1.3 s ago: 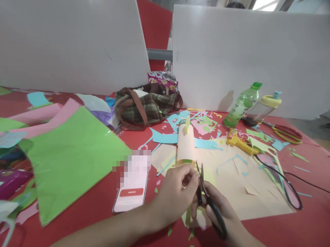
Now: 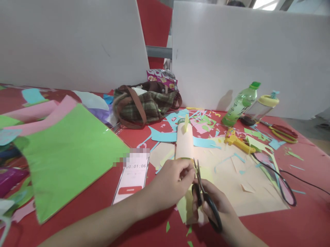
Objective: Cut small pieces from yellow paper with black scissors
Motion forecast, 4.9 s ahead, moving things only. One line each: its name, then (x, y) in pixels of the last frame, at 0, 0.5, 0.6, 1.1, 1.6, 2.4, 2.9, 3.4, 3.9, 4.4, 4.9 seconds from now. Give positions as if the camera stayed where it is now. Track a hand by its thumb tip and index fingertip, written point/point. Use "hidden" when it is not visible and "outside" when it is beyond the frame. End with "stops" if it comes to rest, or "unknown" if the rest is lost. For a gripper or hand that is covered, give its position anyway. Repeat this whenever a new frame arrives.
black scissors: (203, 193) (201, 196) (200, 196) (199, 195) (213, 189) (214, 185) (218, 183) (206, 194) stops
small yellow paper strip: (195, 168) (192, 167) (192, 168) (189, 170) (198, 197) (200, 191) (204, 185) (194, 166) (197, 171) stops
left hand: (193, 170)/(194, 184) (189, 172)/(185, 185) (188, 173)/(182, 185) (185, 174)/(177, 185) (195, 195)/(191, 210) (196, 193)/(193, 205) (202, 187)/(198, 200) (194, 169)/(193, 182) (194, 174)/(192, 186) (197, 174)/(195, 188) (196, 174)/(196, 188)
right hand: (204, 204)/(193, 186) (201, 207)/(191, 189) (200, 206)/(190, 188) (197, 205)/(191, 190) (199, 198)/(203, 180) (201, 191)/(206, 176) (205, 186)/(211, 172) (207, 205)/(195, 183) (206, 207)/(193, 187) stops

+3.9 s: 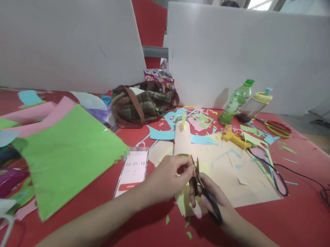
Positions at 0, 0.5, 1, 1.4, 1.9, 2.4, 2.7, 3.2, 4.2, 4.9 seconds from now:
black scissors: (202, 187) (202, 187) (202, 188) (201, 188) (200, 190) (199, 192) (198, 193) (197, 194) (209, 187) (214, 180)
small yellow paper strip: (193, 165) (195, 165) (195, 166) (194, 166) (192, 165) (190, 165) (188, 166) (186, 168) (196, 194) (198, 181)
left hand: (191, 168)/(189, 179) (193, 168)/(191, 181) (193, 168)/(192, 181) (192, 168)/(191, 180) (190, 169)/(192, 181) (185, 173)/(182, 182) (183, 172)/(179, 183) (182, 171)/(179, 184) (190, 197)/(194, 212) (193, 185)/(195, 193)
right hand: (202, 197)/(191, 180) (201, 195)/(190, 180) (201, 196)/(191, 181) (201, 196)/(191, 182) (199, 198)/(191, 185) (199, 203)/(191, 187) (195, 202)/(190, 188) (192, 202)/(190, 187) (194, 195)/(197, 177) (201, 182)/(206, 168)

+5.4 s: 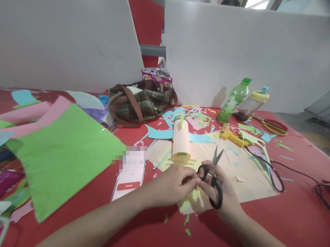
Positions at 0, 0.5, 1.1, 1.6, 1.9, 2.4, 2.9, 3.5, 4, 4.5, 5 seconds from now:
black scissors: (212, 176) (200, 186) (199, 186) (200, 188) (199, 187) (199, 187) (198, 191) (197, 186) (206, 182) (205, 187) (212, 178)
small yellow paper strip: (199, 180) (191, 161) (192, 165) (192, 167) (192, 166) (191, 164) (188, 164) (185, 167) (194, 190) (192, 194) (197, 181)
left hand: (196, 180)/(192, 191) (190, 163)/(189, 177) (192, 167)/(190, 180) (191, 168)/(189, 181) (191, 168)/(191, 181) (188, 168)/(186, 180) (185, 170)/(181, 182) (182, 171)/(172, 181) (189, 192)/(182, 206) (184, 196)/(179, 206) (190, 184)/(191, 194)
right hand: (199, 180)/(203, 167) (200, 195)/(189, 176) (197, 193)/(188, 177) (197, 193)/(188, 180) (197, 195)/(188, 180) (197, 195)/(188, 182) (196, 199)/(188, 183) (193, 197)/(191, 179) (193, 192)/(197, 173) (189, 197)/(194, 179) (198, 182)/(205, 168)

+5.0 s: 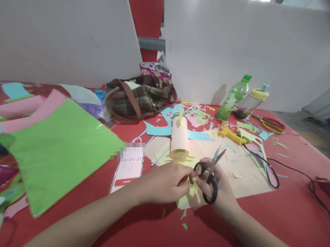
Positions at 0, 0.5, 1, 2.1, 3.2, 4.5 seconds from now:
black scissors: (209, 174) (204, 175) (197, 183) (197, 183) (193, 185) (204, 175)
small yellow paper strip: (194, 177) (194, 169) (190, 160) (190, 161) (182, 163) (192, 179)
left hand: (188, 181)/(188, 189) (192, 171)/(191, 185) (188, 163)/(184, 175) (188, 163)/(184, 176) (177, 167)/(169, 179) (187, 180)/(185, 193)
right hand: (196, 178)/(203, 164) (196, 181)/(196, 166) (197, 190)/(187, 172) (195, 189)/(186, 174) (186, 194)/(183, 177) (192, 179)/(198, 164)

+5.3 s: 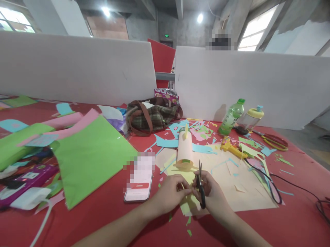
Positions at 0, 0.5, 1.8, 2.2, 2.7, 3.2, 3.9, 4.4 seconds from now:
black scissors: (200, 186) (200, 183) (199, 184) (199, 182) (204, 178) stops
left hand: (190, 192)/(189, 195) (189, 186)/(189, 194) (187, 189)/(188, 195) (186, 185)/(187, 192) (167, 185)/(168, 192) (165, 214)/(163, 211) (177, 198)/(179, 188) (177, 201)/(179, 188)
right hand: (191, 189)/(196, 176) (192, 187)/(196, 174) (190, 188)/(194, 174) (191, 186)/(195, 173) (196, 181)/(199, 170) stops

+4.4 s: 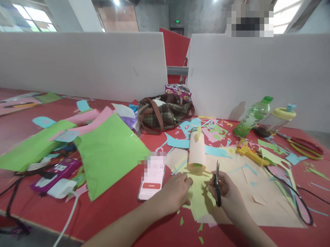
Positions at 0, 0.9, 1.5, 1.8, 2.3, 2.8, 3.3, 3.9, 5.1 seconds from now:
black scissors: (217, 185) (219, 180) (214, 184) (211, 185) (209, 185) (207, 186) (205, 187) (216, 183) (220, 181)
yellow paper piece: (196, 185) (198, 176) (198, 174) (198, 176) (198, 175) (198, 177) (199, 178) (201, 177) (199, 172)
left hand: (189, 205)/(191, 192) (203, 184)/(198, 177) (198, 174)/(197, 170) (200, 173)/(200, 172) (203, 177)/(202, 170) (205, 181)/(202, 172) (206, 183)/(198, 176) (201, 182)/(201, 171) (197, 173)/(195, 178)
right hand: (208, 186)/(212, 175) (209, 181)/(215, 170) (208, 181)/(212, 170) (207, 182)/(210, 171) (207, 183)/(208, 172) (209, 186)/(207, 173) (209, 189)/(205, 175) (203, 183)/(211, 171) (210, 180)/(212, 170)

